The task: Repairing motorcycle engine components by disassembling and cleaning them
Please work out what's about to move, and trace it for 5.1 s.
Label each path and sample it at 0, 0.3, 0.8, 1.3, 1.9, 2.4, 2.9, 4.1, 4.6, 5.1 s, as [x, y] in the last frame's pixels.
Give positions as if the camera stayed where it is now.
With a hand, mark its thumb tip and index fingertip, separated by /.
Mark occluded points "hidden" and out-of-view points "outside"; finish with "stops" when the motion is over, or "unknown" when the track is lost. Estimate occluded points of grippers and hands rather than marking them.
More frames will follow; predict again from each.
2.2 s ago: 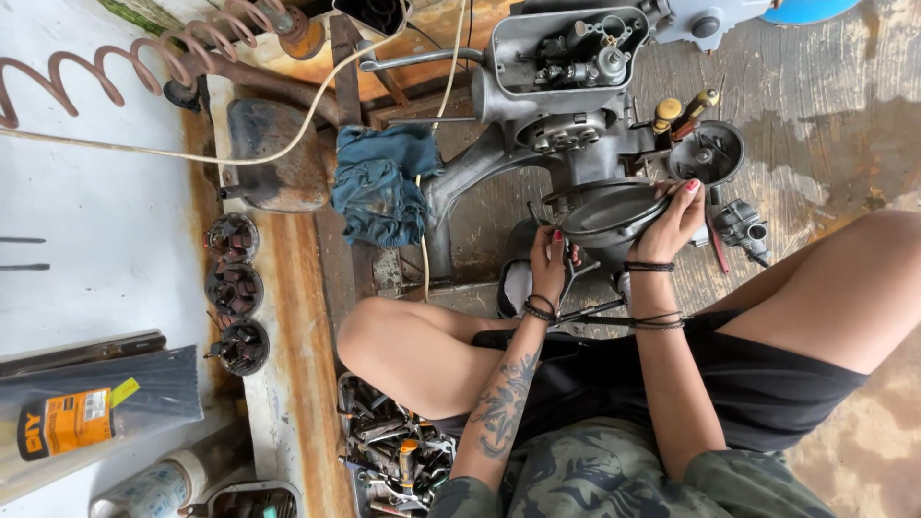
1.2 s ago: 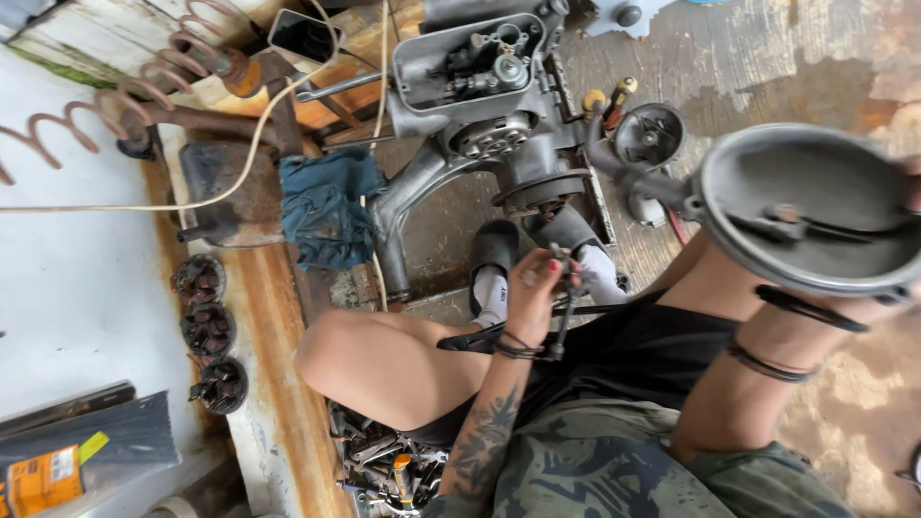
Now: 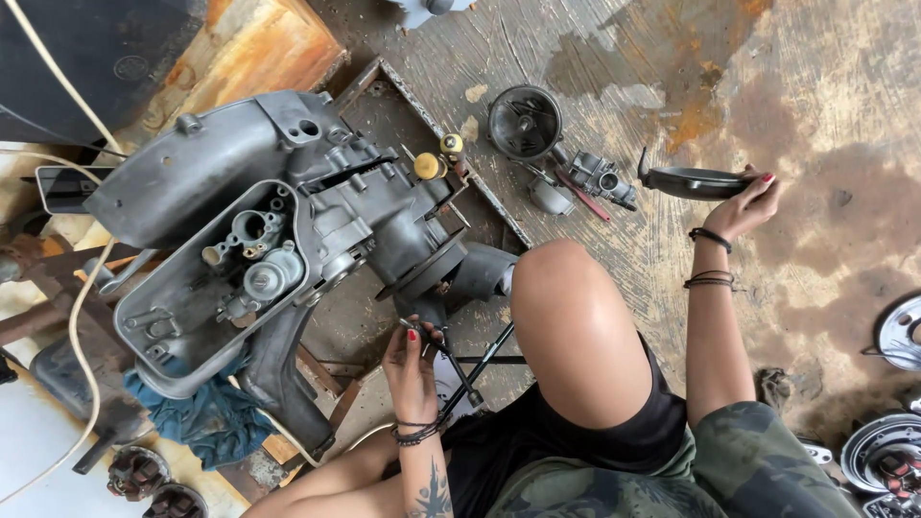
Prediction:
round grey metal clutch cover: [696, 183] [700, 205] [662, 248] [666, 247] hidden hidden [652, 255] stops
black Y-shaped socket wrench: [440, 348] [448, 346] [456, 355] [455, 366] outside outside outside outside outside outside
left hand: [413, 335]/[417, 321] [422, 331]/[426, 317] [431, 339]/[434, 327] [440, 353]/[438, 336] outside outside outside outside outside outside
right hand: [775, 179]/[751, 180] [768, 220]/[753, 206] [688, 272]/[690, 269] [678, 245]/[697, 242] outside outside outside outside outside outside

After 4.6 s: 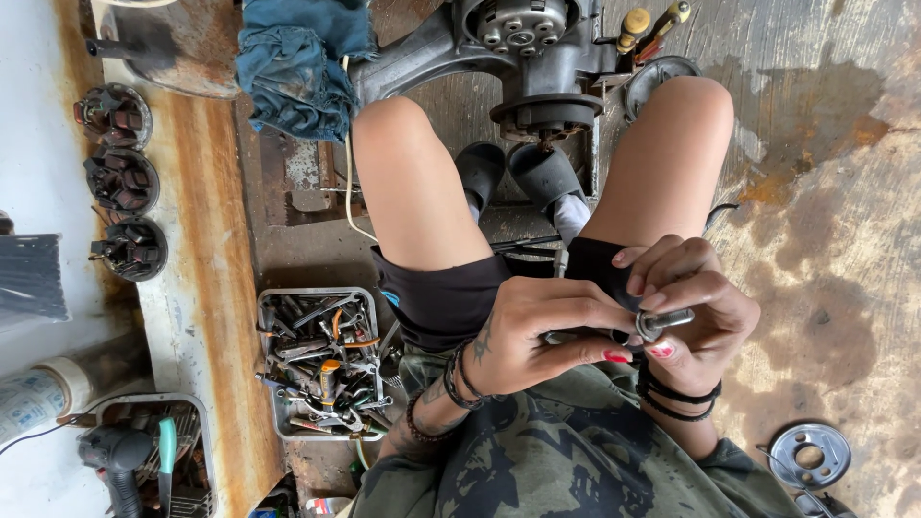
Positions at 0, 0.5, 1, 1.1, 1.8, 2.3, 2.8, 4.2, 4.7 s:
black Y-shaped socket wrench: [564, 322] [565, 320] [568, 317] [570, 312] [568, 140] [560, 87] [564, 56] [510, 246] [619, 241]
steel bolt with washer: [666, 321] [664, 302] [640, 293] [648, 292] hidden hidden hidden hidden hidden
left hand: [627, 353]/[640, 330] [628, 343]/[643, 324] [629, 328]/[644, 316] [630, 321]/[644, 309] [556, 128]/[567, 149] [544, 71]/[552, 91] [561, 48]/[567, 72] [457, 187]/[465, 183] [510, 229]/[503, 220]
right hand: [653, 339]/[650, 307] [670, 322]/[657, 314] [667, 301]/[645, 306] [675, 300]/[650, 303] [730, 134]/[721, 134] [642, 123]/[643, 132] [642, 135]/[648, 142] [631, 217]/[623, 192] [616, 264]/[587, 272]

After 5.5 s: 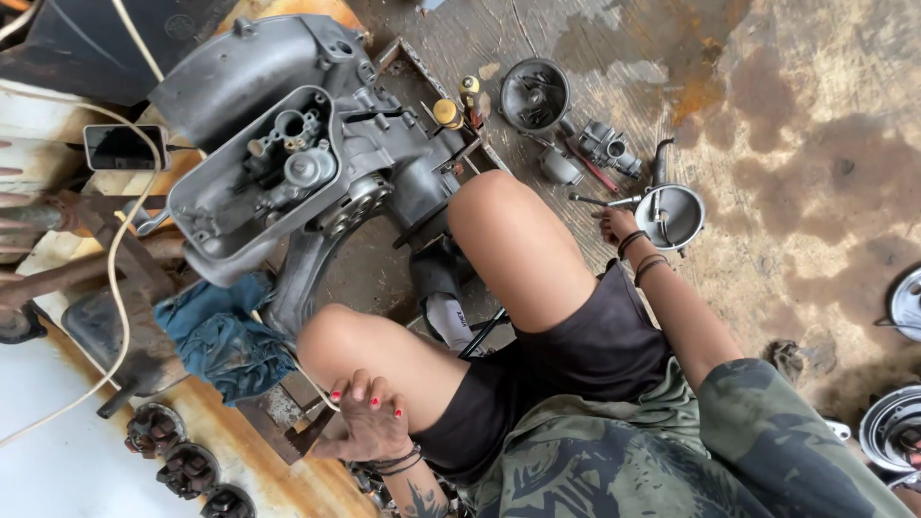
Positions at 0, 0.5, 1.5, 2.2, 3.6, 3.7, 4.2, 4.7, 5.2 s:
black Y-shaped socket wrench: [610, 204] [592, 207] [549, 113] [480, 125] [464, 137] stops
left hand: [313, 450]/[338, 400] [308, 425]/[339, 362] [312, 431]/[342, 372] [309, 424]/[342, 373] [310, 414]/[343, 370] [310, 413]/[343, 370] [302, 412]/[337, 371] [301, 402]/[335, 362] [300, 400]/[335, 362]
right hand: [605, 206]/[591, 214] [594, 212]/[587, 224] [526, 119]/[511, 101] [463, 136]/[455, 135] [485, 110]/[488, 101] [487, 101]/[483, 94] [555, 147]/[559, 134] [553, 180]/[561, 161] [624, 169]/[617, 164]

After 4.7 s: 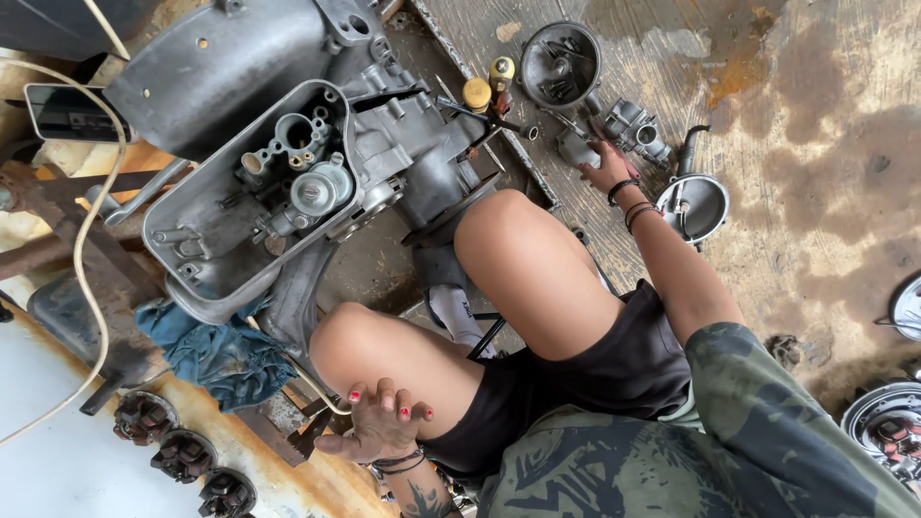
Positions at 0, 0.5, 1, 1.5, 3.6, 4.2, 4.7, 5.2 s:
round grey metal clutch cover: [694, 207] [694, 207] [696, 212] [694, 215] outside outside outside [440, 399]
left hand: [318, 445]/[355, 405] [316, 441]/[355, 404] [317, 438]/[354, 400] [318, 439]/[353, 402] outside/[492, 478] outside/[451, 467] outside/[437, 476] outside/[424, 454]
right hand: [576, 168]/[585, 146] [655, 160]/[648, 154] [657, 213]/[643, 203] [632, 204]/[649, 204] [748, 487]/[751, 465] outside [625, 261]/[621, 258] [619, 191]/[617, 171]

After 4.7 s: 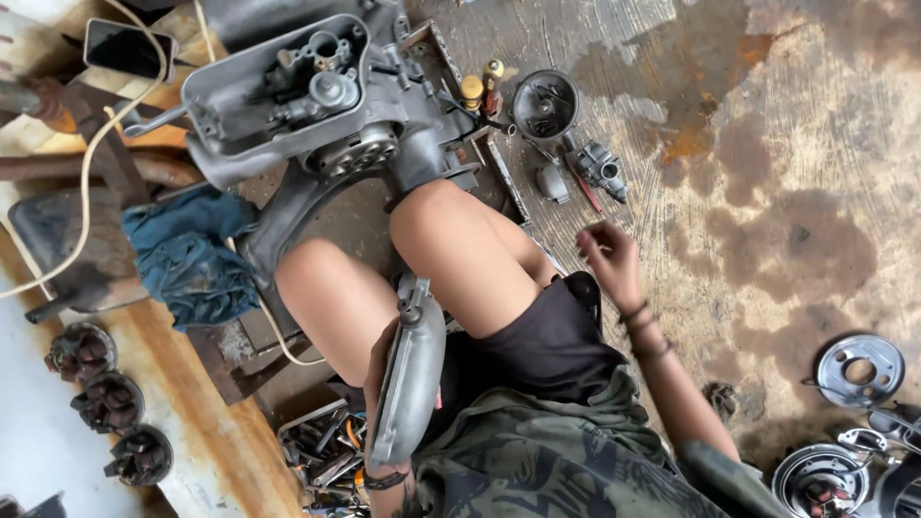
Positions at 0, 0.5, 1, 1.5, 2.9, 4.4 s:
round grey metal clutch cover: [409, 377] [406, 313] [384, 286] [394, 275] [429, 281] [419, 272]
pink toothbrush: [583, 186] [583, 186] [585, 190] [592, 196] [651, 233] [469, 297]
left hand: [393, 493]/[393, 361] [328, 428]/[381, 366] [301, 386]/[377, 369] [342, 310]/[427, 305] [381, 323]/[480, 306] [436, 326]/[440, 327]
right hand: [582, 238]/[580, 239] [589, 217]/[589, 201] [584, 223]/[592, 214] [589, 220]/[594, 225] [625, 268]/[631, 253] [492, 322]/[489, 304]

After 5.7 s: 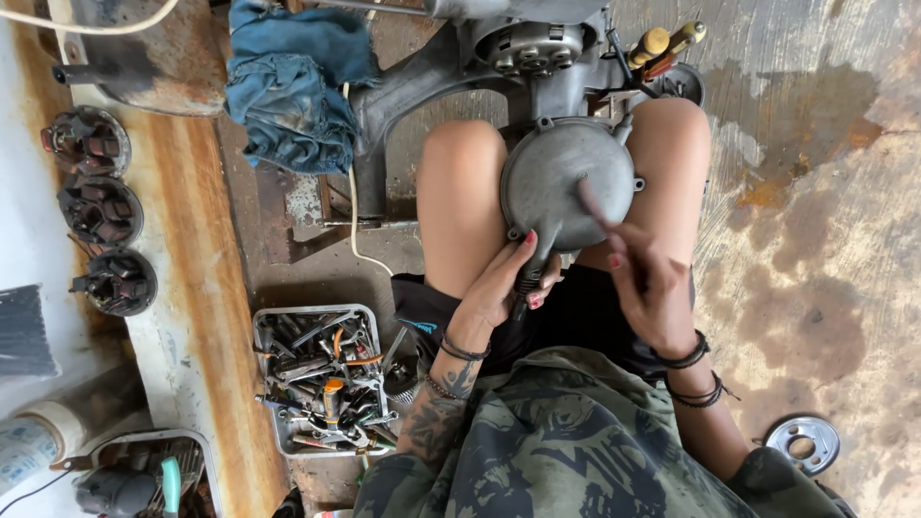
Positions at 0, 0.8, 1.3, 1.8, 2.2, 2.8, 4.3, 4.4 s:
pink toothbrush: [602, 219] [616, 178] [600, 202] [607, 211] [610, 186] [583, 229] [582, 271] [561, 278]
left hand: [539, 232]/[550, 252] [536, 227]/[546, 249] [536, 226]/[544, 246] [535, 227]/[541, 245] [535, 229]/[543, 247] [540, 225]/[547, 244] [555, 231]/[552, 231] [553, 230]/[558, 230]
right hand: [613, 256]/[611, 225] [628, 227]/[614, 185] [602, 249]/[594, 199] [600, 258]/[597, 203] [603, 235]/[602, 183] [581, 265]/[587, 214] [584, 295]/[560, 314] [574, 299]/[552, 318]

